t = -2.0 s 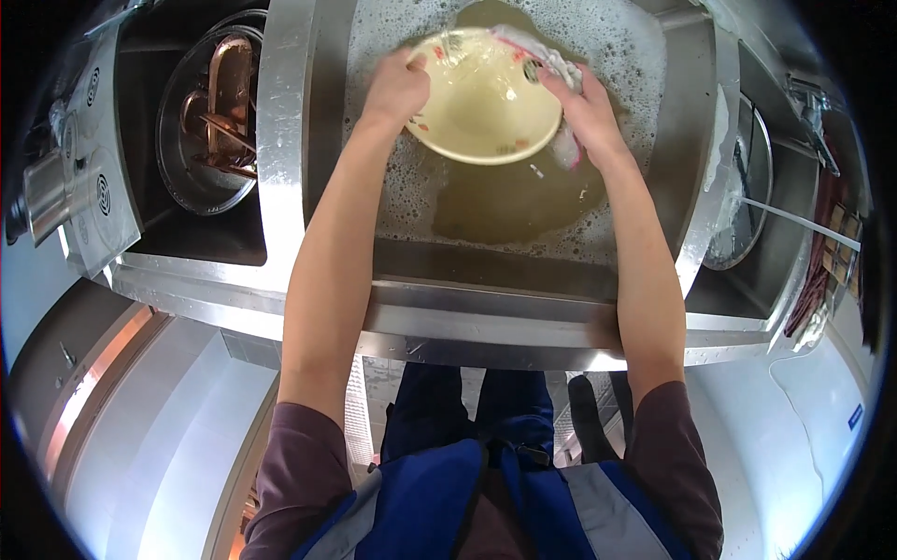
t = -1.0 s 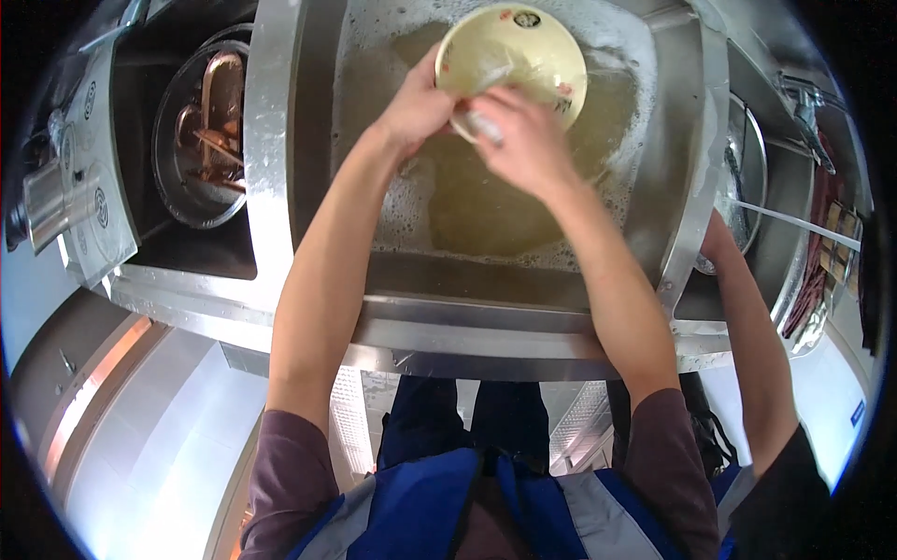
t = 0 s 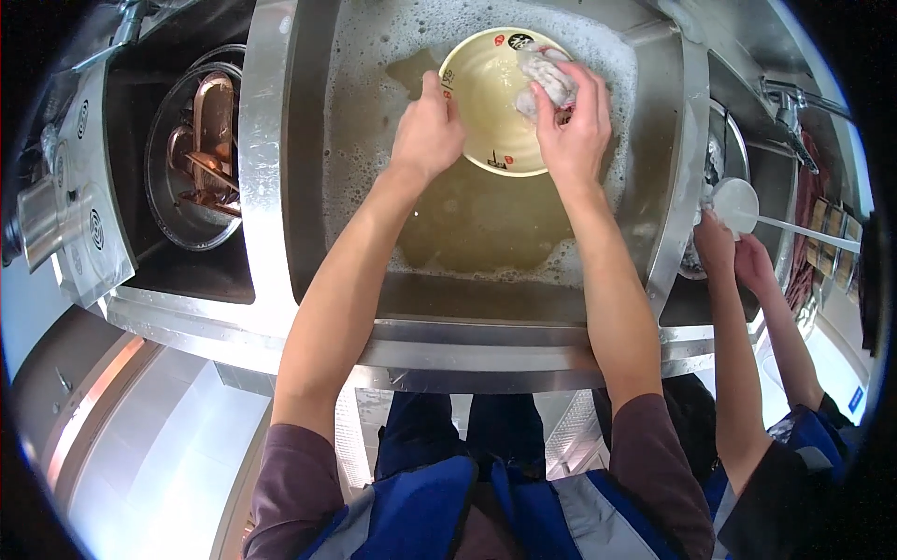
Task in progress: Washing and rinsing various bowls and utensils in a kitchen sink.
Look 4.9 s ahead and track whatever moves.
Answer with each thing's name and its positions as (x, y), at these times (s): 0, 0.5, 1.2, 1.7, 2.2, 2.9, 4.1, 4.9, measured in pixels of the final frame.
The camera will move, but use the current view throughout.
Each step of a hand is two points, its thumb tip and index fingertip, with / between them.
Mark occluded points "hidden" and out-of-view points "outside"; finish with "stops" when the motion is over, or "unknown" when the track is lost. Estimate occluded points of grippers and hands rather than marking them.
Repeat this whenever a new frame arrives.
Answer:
cream bowl with red and black markings: (505, 102) (498, 167) (471, 150) (474, 163) (477, 161) (467, 183) (462, 180) (453, 191)
white dishcloth with pink trim: (547, 81) (519, 120) (509, 116) (500, 131) (500, 125) (489, 151) (488, 148) (475, 171)
left hand: (448, 107)/(440, 91) (478, 116)/(481, 106) (456, 93)/(461, 81) (465, 104)/(477, 88) (463, 103)/(475, 88) (454, 117)/(462, 107) (456, 120)/(464, 111) (447, 118)/(464, 106)
right hand: (538, 88)/(564, 66) (492, 124)/(502, 79) (558, 94)/(565, 92) (518, 106)/(520, 93) (515, 107)/(507, 95) (501, 120)/(488, 113) (500, 119)/(486, 114) (477, 106)/(471, 117)

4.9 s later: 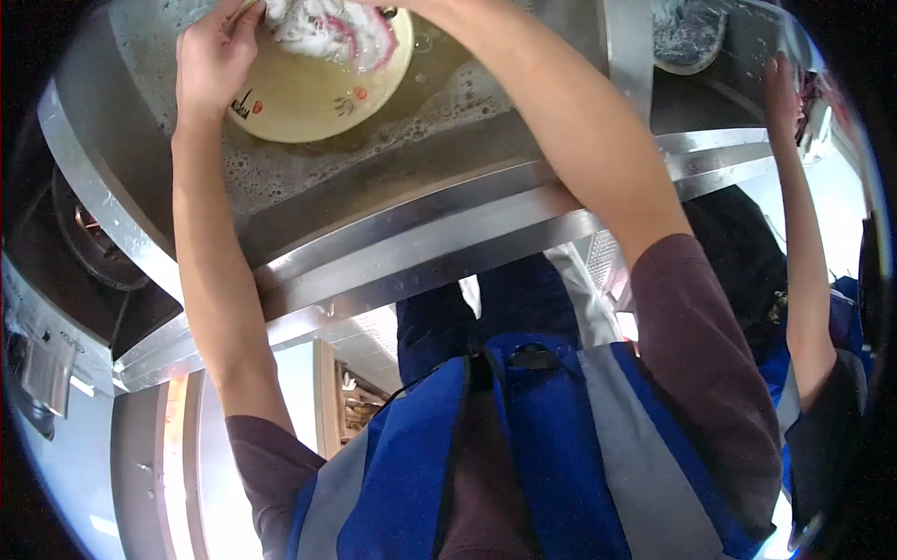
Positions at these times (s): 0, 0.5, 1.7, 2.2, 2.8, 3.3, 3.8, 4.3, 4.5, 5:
cream bowl with red and black markings: (315, 63) (276, 97) (334, 46) (359, 50) (327, 57) (284, 33) (297, 25) (301, 43) (300, 49) (294, 45)
white dishcloth with pink trim: (329, 28) (276, 55) (349, 1) (368, 12) (359, 16) outside outside (347, 11) (358, 18) (323, 17)
left hand: (256, 2)/outside (215, 49)/(224, 21) outside (307, 7)/(315, 4) (290, 4)/(291, 5) outside (261, 0)/outside outside outside (240, 12)/outside
right hand: outside (251, 20)/(255, 22) outside outside outside outside outside outside outside outside

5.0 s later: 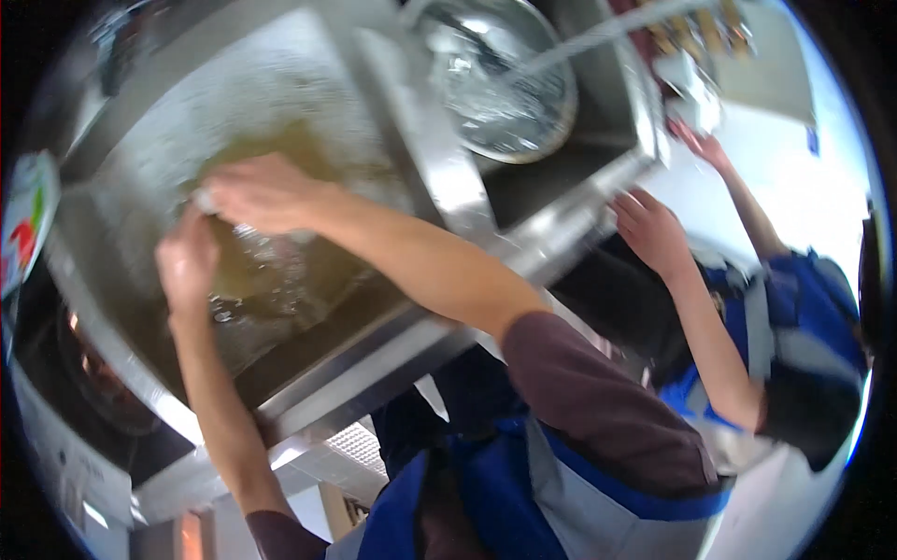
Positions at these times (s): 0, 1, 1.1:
cream bowl with red and black markings: (238, 252) (261, 215) (259, 217)
white dishcloth with pink trim: (252, 231) (268, 196) (260, 197)
left hand: (195, 222)/(197, 203) (234, 214)/(229, 200) (238, 213)/(230, 199)
right hand: (217, 211)/(222, 203) (249, 181)/(231, 169) (247, 185)/(224, 171)

